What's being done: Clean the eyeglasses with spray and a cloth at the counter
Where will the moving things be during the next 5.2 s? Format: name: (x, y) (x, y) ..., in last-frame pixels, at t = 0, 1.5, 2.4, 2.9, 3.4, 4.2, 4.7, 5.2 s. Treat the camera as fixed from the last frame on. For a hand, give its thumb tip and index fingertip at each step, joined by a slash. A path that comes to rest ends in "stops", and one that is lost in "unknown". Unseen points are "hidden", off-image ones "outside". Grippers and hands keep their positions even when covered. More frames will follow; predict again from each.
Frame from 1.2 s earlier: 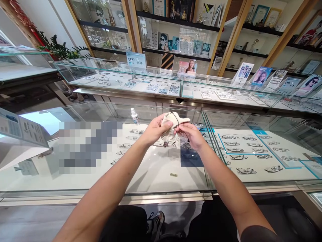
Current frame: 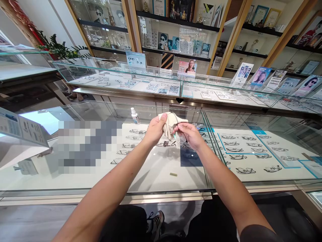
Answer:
thin dark-framed eyeglasses: (176, 127) (181, 118) (182, 119) (182, 119) (182, 119) (181, 119) (181, 118) (193, 113)
cream cleaning cloth: (170, 124) (179, 130) (178, 132) (178, 135) (179, 131) (176, 134) (177, 135) (174, 123)
left hand: (167, 113)/(171, 122) (186, 133)/(181, 132) (180, 124)/(181, 130) (180, 123)/(182, 123) (183, 128)/(183, 122) (180, 123)/(181, 125) (181, 124)/(182, 123) (168, 113)/(172, 123)
right hand: (178, 125)/(176, 130) (182, 121)/(179, 125) (182, 121)/(181, 122) (181, 122)/(179, 123) (182, 120)/(181, 122) (180, 122)/(179, 123) (181, 122)/(181, 123) (191, 115)/(190, 117)

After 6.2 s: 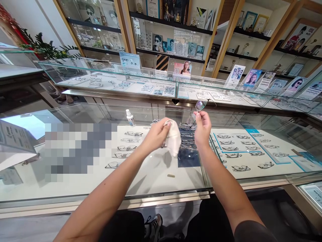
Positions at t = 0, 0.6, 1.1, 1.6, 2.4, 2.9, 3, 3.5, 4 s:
thin dark-framed eyeglasses: (197, 112) (188, 114) (174, 125) (173, 124) (167, 75) (171, 84) (170, 85) (169, 84) (172, 85)
cream cleaning cloth: (173, 138) (128, 143) (127, 140) stops
left hand: (171, 122)/(173, 127) (140, 119)/(129, 126) (174, 129)/(172, 109) (175, 129)/(172, 114) (162, 82)/(140, 60) (158, 93)/(149, 75) (158, 93)/(150, 76) (161, 91)/(153, 74) (164, 93)/(156, 76)
right hand: (198, 114)/(196, 115) (191, 116)/(190, 120) (180, 124)/(181, 129) (181, 125)/(181, 130) (189, 89)/(197, 72) (191, 96)/(194, 83) (191, 96)/(193, 83) (191, 97)/(192, 83) (193, 98)/(195, 85)

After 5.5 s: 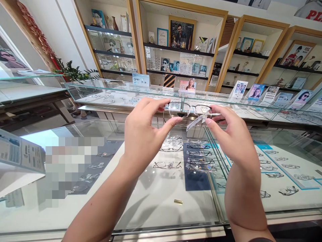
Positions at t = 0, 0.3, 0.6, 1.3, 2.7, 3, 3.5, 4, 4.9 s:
thin dark-framed eyeglasses: (187, 110) (186, 107) (185, 107) (183, 106) (181, 100) (183, 102) (185, 104) (186, 110) (187, 120)
left hand: (180, 117)/(175, 103) (176, 116)/(171, 101) (173, 115)/(167, 100) (172, 113)/(165, 98) (174, 108)/(159, 86) (176, 110)/(161, 87) (179, 114)/(162, 89) (182, 119)/(177, 96) (186, 128)/(183, 102)
right hand: (207, 119)/(207, 108) (206, 119)/(207, 106) (203, 118)/(206, 106) (202, 118)/(203, 106) (204, 112)/(207, 92) (217, 103)/(210, 99) (214, 103)/(202, 102) (203, 112)/(198, 110) (190, 122)/(189, 126)

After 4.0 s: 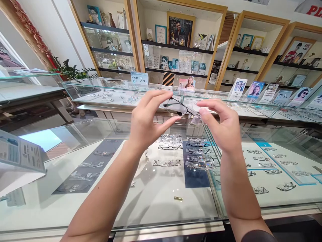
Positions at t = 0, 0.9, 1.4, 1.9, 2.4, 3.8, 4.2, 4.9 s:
thin dark-framed eyeglasses: (184, 108) (185, 118) (184, 112) (180, 119) (174, 141) (172, 145) (173, 142) (181, 140)
left hand: (180, 117)/(174, 94) (184, 126)/(181, 100) (184, 118)/(182, 124) (183, 118)/(180, 123) (170, 145)/(170, 146) (172, 145)/(171, 147) (172, 141)/(172, 142) (182, 142)/(178, 142)
right hand: (201, 110)/(196, 108) (188, 120)/(187, 124) (186, 113)/(185, 115) (182, 123)/(177, 121) (198, 131)/(210, 140) (193, 143)/(195, 144) (197, 145)/(200, 144) (191, 146)/(193, 145)

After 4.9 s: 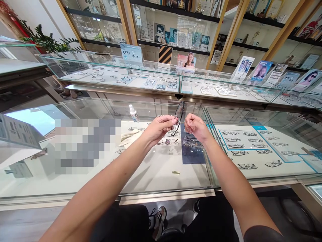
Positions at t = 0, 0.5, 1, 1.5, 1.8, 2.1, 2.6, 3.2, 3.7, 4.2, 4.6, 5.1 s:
thin dark-framed eyeglasses: (178, 119) (178, 120) (174, 118) (173, 119) (174, 120) (173, 119) (160, 111) (176, 119) (181, 117) (185, 115) (187, 113) (176, 120)
small white spray bottle: (134, 114) (134, 114) (134, 114) (134, 114) (134, 114) (134, 114) (134, 114) (134, 114) (134, 114) (133, 113) (141, 108) (162, 119)
left hand: (177, 121)/(174, 121) (179, 122)/(176, 122) (175, 118)/(172, 119) (175, 118)/(171, 120) (176, 120)/(172, 121) (175, 118)/(171, 120) (161, 107)/(159, 110) (178, 122)/(175, 123) (144, 103)/(141, 108) (141, 113)/(131, 108) (150, 109)/(146, 106) (160, 105)/(167, 123)
right hand: (187, 125)/(189, 125) (179, 124)/(181, 124) (184, 117)/(184, 120) (195, 113)/(196, 104) (185, 121)/(177, 115) (186, 119)/(180, 115) (186, 119)/(185, 122) (174, 127)/(173, 124) (179, 123)/(176, 119) (184, 119)/(181, 117) (185, 117)/(181, 117) (176, 122)/(175, 127)

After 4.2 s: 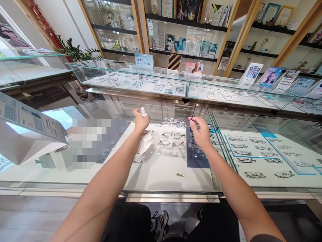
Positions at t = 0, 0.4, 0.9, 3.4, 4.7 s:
thin dark-framed eyeglasses: (192, 118) (194, 117) (184, 123) (193, 119) (192, 119)
small white spray bottle: (144, 116) (152, 111) (171, 121) (145, 116) (145, 116)
left hand: (150, 116)/(143, 111) (160, 112)/(156, 109) (170, 109)/(175, 126) (143, 121)/(137, 117) unknown
right hand: (191, 122)/(188, 120) (192, 121)/(188, 121) (184, 125)/(182, 129) (194, 120)/(191, 123) (193, 119)/(191, 123)

